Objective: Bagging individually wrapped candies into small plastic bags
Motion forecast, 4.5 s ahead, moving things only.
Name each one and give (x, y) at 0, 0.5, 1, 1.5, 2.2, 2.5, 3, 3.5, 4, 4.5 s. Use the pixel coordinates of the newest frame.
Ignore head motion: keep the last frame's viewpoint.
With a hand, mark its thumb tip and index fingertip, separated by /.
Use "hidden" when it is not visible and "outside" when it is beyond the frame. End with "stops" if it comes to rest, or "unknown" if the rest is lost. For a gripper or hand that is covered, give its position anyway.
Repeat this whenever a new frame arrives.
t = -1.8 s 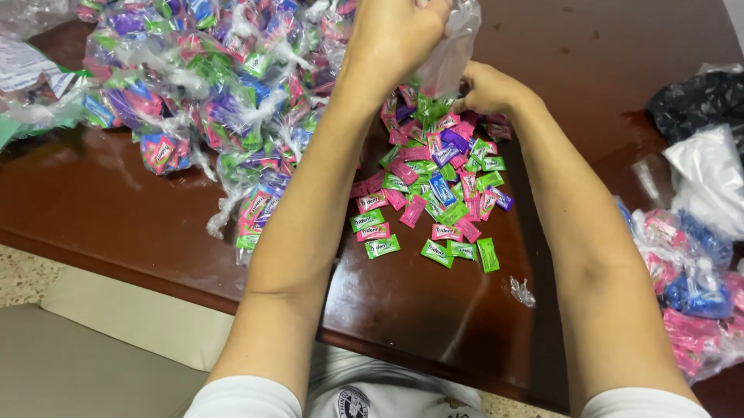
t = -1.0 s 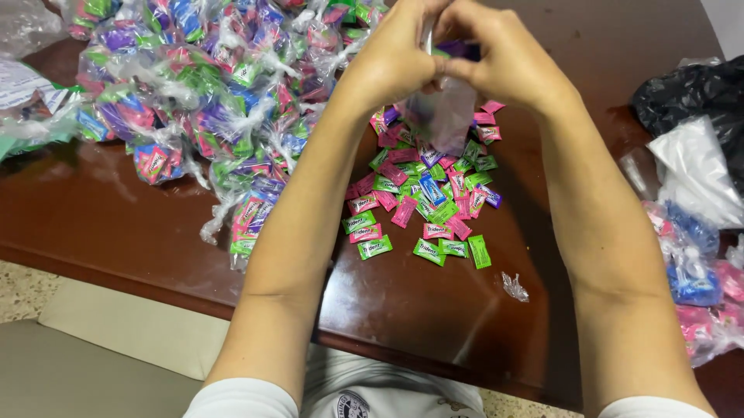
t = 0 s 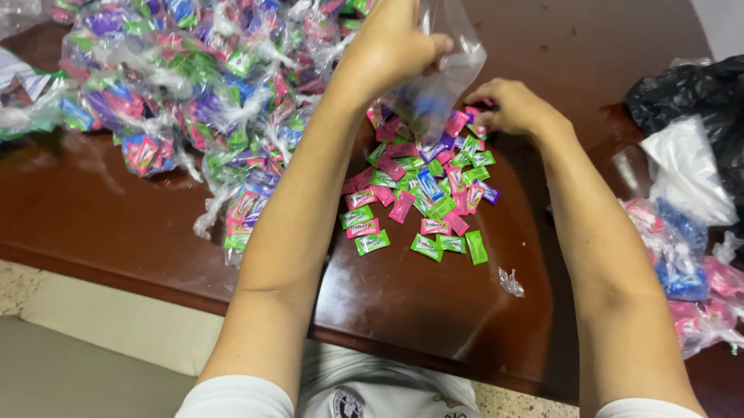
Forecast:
small clear plastic bag: (439, 81) (451, 78) (463, 87) (478, 105) (511, 116) (511, 118) (523, 81) (519, 12) (476, 6) (521, 76)
pink wrapped candies: (477, 120) (486, 120) (552, 17) (536, 54) hidden hidden hidden hidden hidden hidden
left hand: (448, 48)/(437, 29) (459, 36)/(447, 15) (477, 57)/outside (467, 54)/(498, 31) (489, 82)/(520, 49) (487, 87)/(514, 34) (513, 13)/(536, 87) outside/(520, 15) (504, 37)/(493, 51) (542, 47)/(532, 43)
right hand: (478, 125)/(468, 101) (486, 125)/(480, 112) (532, 29)/(551, 11) (510, 57)/(508, 39) (540, 37)/outside (510, 71)/outside (525, 53)/(538, 63) (600, 11)/(554, 23) (500, 81)/(498, 72) (536, 33)/(538, 40)

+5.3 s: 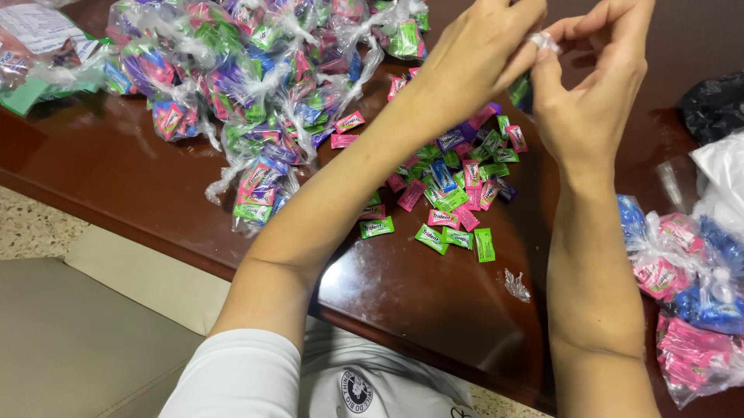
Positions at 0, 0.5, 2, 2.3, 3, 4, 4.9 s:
small clear plastic bag: (529, 75) (551, 59) hidden hidden hidden hidden hidden
small clear plastic bag: hidden hidden (733, 159) (739, 173) outside (514, 103) (600, 75)
left hand: (537, 43)/(528, 34) (563, 29)/(562, 44) unknown
right hand: (548, 40)/(586, 32) (560, 32)/(564, 23) (719, 181)/(741, 174) outside outside (597, 51)/(605, 27) (710, 34)/(719, 32)

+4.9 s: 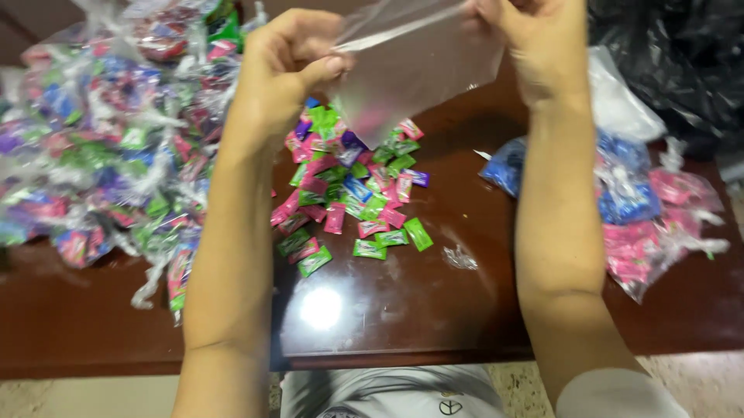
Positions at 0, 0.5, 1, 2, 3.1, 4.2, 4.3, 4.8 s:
small clear plastic bag: (416, 64) (400, 58) (404, 75) (362, 115) (390, 113) (356, 109) (354, 109) (349, 112)
pink and green wrapped candies: hidden hidden hidden (416, 133) (405, 62) hidden hidden hidden
left hand: (347, 64)/(338, 30) (346, 51)/(330, 15) (393, 64)/(362, 34) (317, 99)/(353, 80) (360, 111)/(372, 72) (341, 97)/(337, 73) (340, 95)/(331, 79) (337, 94)/(323, 88)
right hand: (477, 1)/outside (459, 30)/outside (429, 56)/(460, 7) (419, 142)/(405, 127) (391, 97)/(402, 79) (396, 173)/(401, 149) (397, 170)/(401, 149) (404, 161)/(405, 145)

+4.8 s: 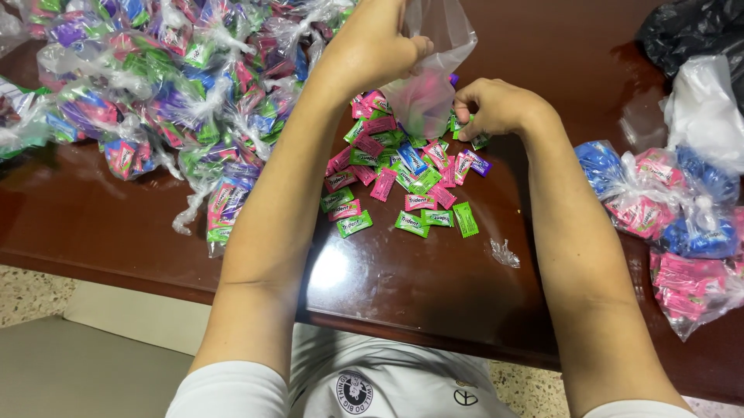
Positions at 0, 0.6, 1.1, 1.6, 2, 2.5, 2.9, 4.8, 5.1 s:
small clear plastic bag: (430, 72) (439, 88) (435, 73) (419, 64) (433, 80) (422, 67) (421, 60) hidden (450, 97)
green wrapped candies: (463, 128) (514, 30) hidden hidden hidden hidden hidden hidden hidden
purple and green wrapped candies: hidden (474, 149) (474, 149) (466, 132) (500, 29) hidden hidden hidden hidden
mixed-color wrapped candies: hidden hidden hidden hidden hidden hidden (431, 135) (500, 47) (500, 41)
left hand: (422, 48)/(410, 38) (446, 71)/(462, 9) (440, 48)/(429, 44) (418, 34)/(402, 56) (443, 57)/(434, 50) (425, 27)/(420, 50) (409, 14)/(395, 27) unknown
right hand: (465, 139)/(471, 122) (492, 55)/(538, 41) (483, 168)/(465, 115) (476, 151)/(470, 125) (479, 61)/(513, 38) (449, 176)/(454, 129) (454, 165)/(449, 150) (482, 70)/(487, 48) (463, 63)/(484, 31)

